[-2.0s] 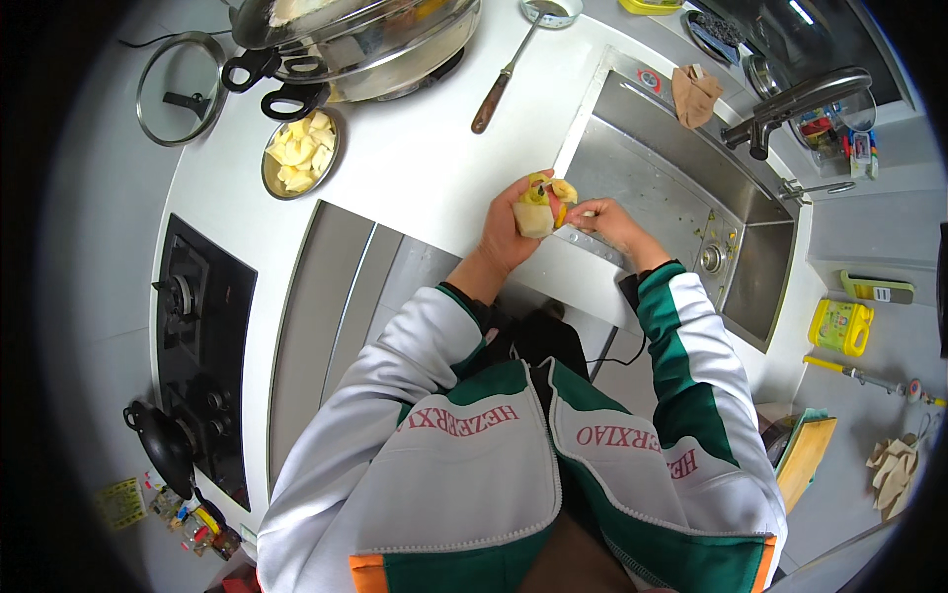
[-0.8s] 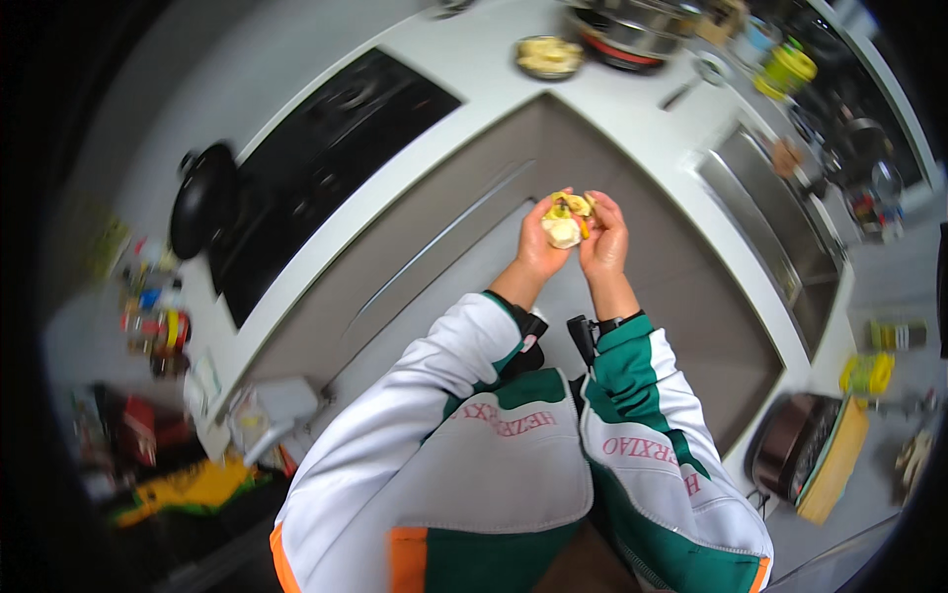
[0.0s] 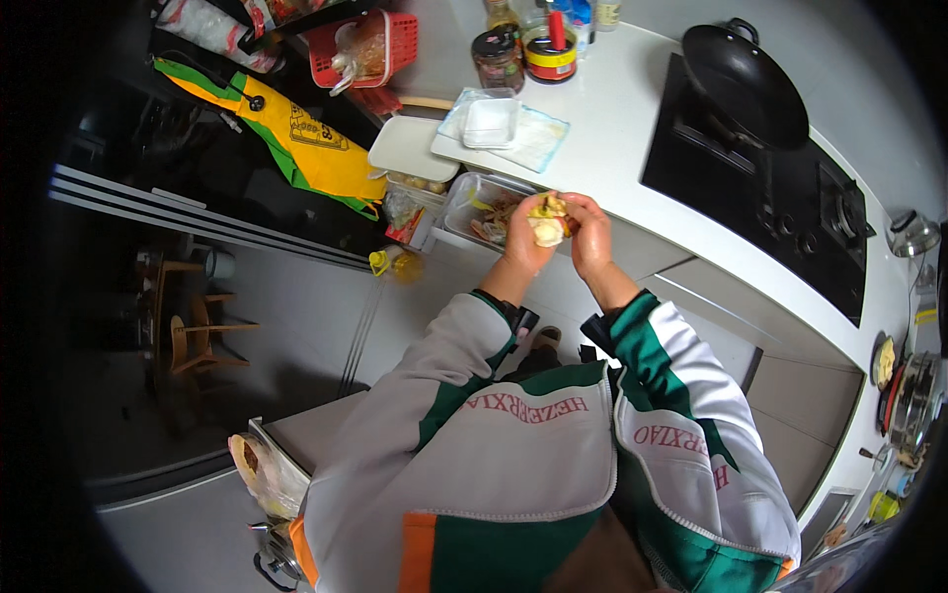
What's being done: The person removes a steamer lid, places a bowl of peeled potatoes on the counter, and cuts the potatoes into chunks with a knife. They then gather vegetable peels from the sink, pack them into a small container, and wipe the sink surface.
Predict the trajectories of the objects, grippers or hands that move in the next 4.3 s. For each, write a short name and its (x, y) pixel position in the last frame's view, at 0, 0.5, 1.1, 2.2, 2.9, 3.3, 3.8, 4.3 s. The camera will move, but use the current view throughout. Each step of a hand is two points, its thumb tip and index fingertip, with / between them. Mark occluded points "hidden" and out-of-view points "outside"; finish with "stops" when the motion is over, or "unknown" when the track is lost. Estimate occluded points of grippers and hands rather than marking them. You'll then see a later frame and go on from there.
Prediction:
bunch of potato peels and scraps: (550, 221) (509, 222) (511, 221) (506, 223) hidden hidden hidden hidden
left hand: (536, 197)/(553, 192) (496, 210)/(499, 212) (503, 216)/(496, 211) (494, 225)/(493, 209) (706, 261)/(701, 265) (826, 407)/(822, 406) (834, 475)/(840, 462) (823, 471)/(843, 457)
right hand: (568, 206)/(562, 198) (516, 212)/(514, 210) (509, 234)/(515, 226) (598, 260)/(604, 246) (751, 473)/(751, 469) (747, 536)/(748, 533) (763, 573)/(761, 572) (755, 555)/(749, 566)

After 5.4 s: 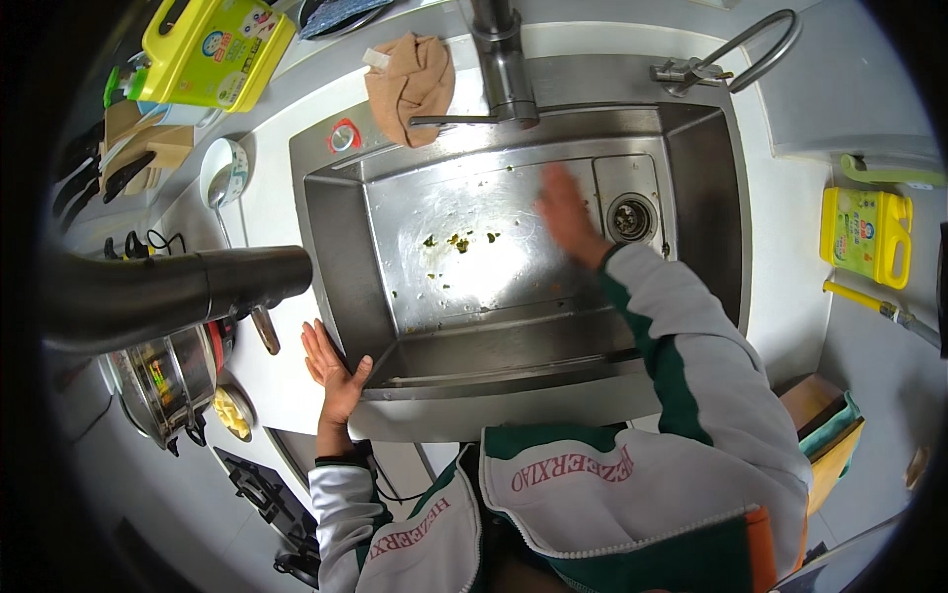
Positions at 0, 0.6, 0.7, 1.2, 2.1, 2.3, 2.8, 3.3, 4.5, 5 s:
small green vegetable scraps: (456, 242) (456, 242) (456, 242) (456, 242) (416, 324) (433, 325) stops
right hand: (534, 209)/(544, 173) (482, 218)/(487, 177) (486, 205)/(494, 165) (412, 239)/(402, 207) (454, 326)/(425, 311) (495, 245)/(465, 236) (670, 220)/(669, 214) (670, 264)/(674, 261) (674, 287)/(677, 281) (506, 295)/(523, 302)

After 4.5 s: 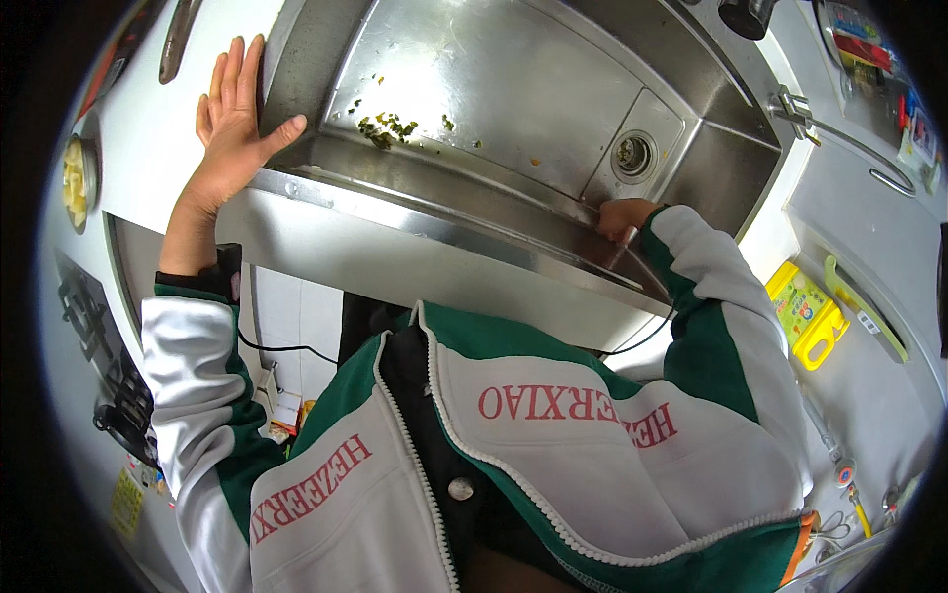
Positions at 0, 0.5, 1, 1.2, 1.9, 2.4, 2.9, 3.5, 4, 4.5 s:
right hand: (611, 238)/(615, 235) (474, 144)/(485, 161) (466, 157)/(476, 161) (396, 141)/(396, 145) (324, 156)/(324, 149) (298, 172)/(305, 168) (397, 92)/(378, 81) (468, 109)/(458, 98) (401, 111)/(371, 93) (323, 121)/(324, 131)

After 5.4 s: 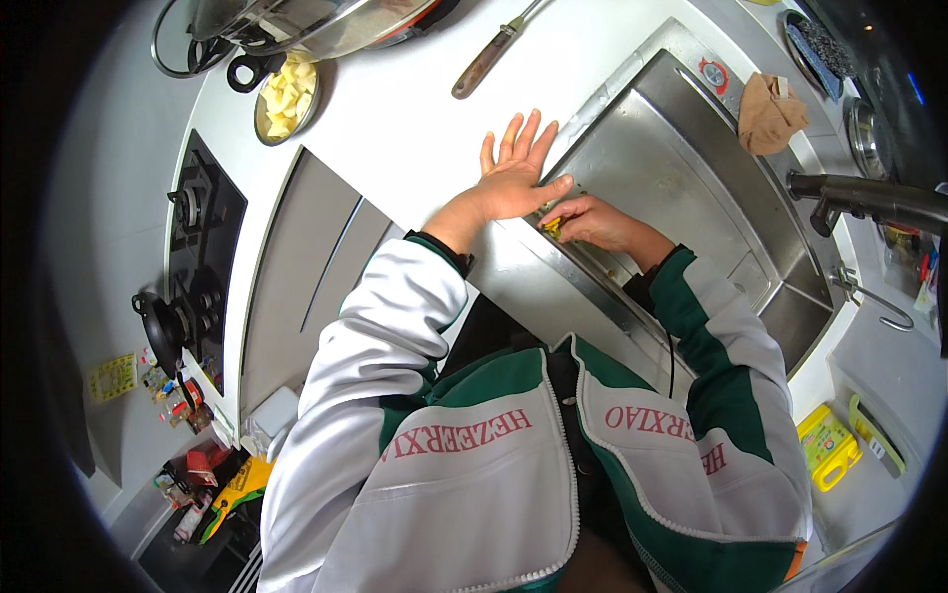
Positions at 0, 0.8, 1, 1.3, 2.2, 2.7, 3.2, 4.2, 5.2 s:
small green vegetable scraps: (551, 224) (555, 182) (553, 176) hidden hidden hidden hidden hidden hidden
left hand: (570, 185)/(552, 129) (563, 144)/(586, 164) (565, 144)/(568, 166) (546, 137)/(538, 164) (546, 135)/(540, 163) (547, 134)/(541, 162) (542, 133)/(538, 159) (544, 132)/(548, 151) (549, 134)/(544, 160)
right hand: (561, 236)/(540, 227) (583, 192)/(566, 179) (608, 177)/(597, 168) (596, 199)/(589, 188) (569, 247)/(539, 224) (574, 235)/(550, 219) (617, 283)/(598, 270) (621, 283)/(619, 281) (610, 271)/(601, 264)

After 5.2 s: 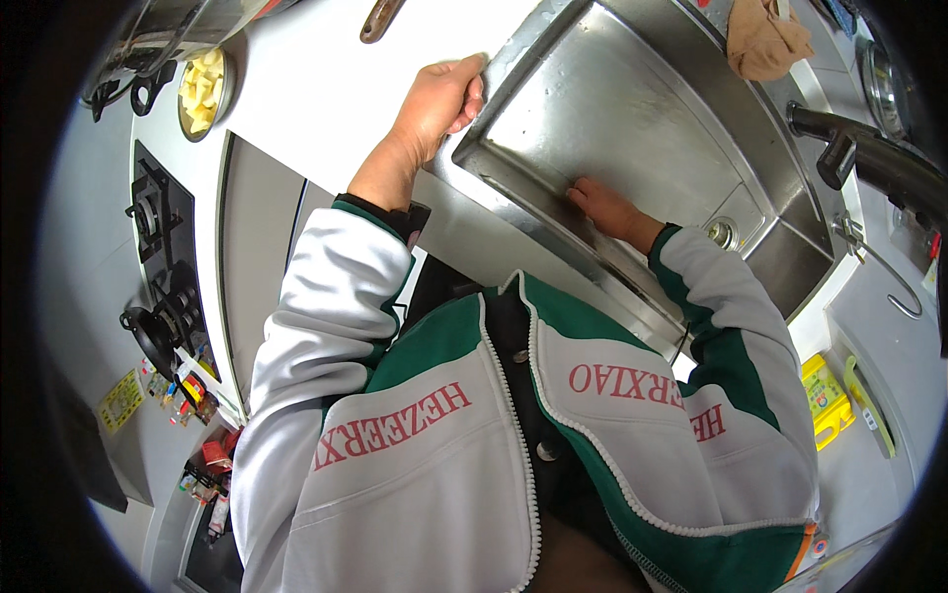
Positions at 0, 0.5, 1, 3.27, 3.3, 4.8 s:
small green vegetable scraps: hidden hidden hidden (598, 221) (596, 222) (281, 415)
metal sink strainer basket: (720, 233) (720, 233) (720, 233) (726, 210) (730, 209) (265, 406)
left hand: (482, 64)/(478, 95) (485, 63)/(479, 95) (487, 59)/(482, 92) (620, 191)/(616, 221) (617, 193)/(613, 223) (266, 419)/(267, 403)
right hand: (583, 204)/(572, 196) (589, 217)/(582, 213) (607, 247)/(601, 244) (712, 238)/(729, 227) (714, 235)/(732, 223) (272, 417)/(247, 420)

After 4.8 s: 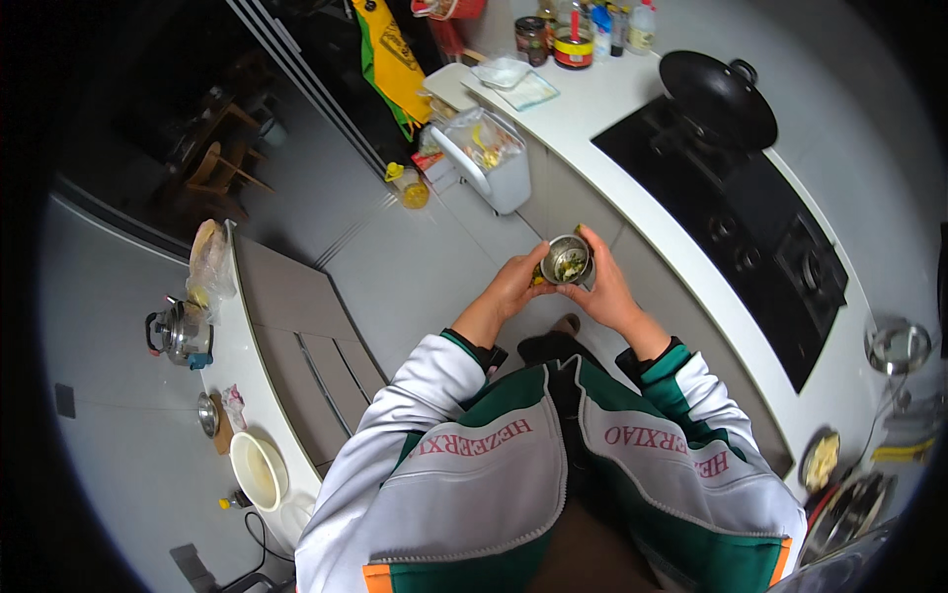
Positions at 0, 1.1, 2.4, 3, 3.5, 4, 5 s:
metal sink strainer basket: (566, 261) (495, 142) (488, 163) (493, 164) (491, 164) (494, 165) (500, 149)
left hand: (545, 244)/(562, 258) (494, 134)/(497, 151) (487, 121)/(501, 101) (481, 131)/(496, 130) (481, 134)/(503, 106) (480, 133)/(504, 112) (493, 154)/(495, 165)
right hand: (563, 289)/(581, 231) (482, 148)/(507, 127) (473, 163)/(490, 145) (478, 165)/(495, 146) (477, 164)/(496, 146) (479, 164)/(498, 146) (486, 153)/(503, 130)

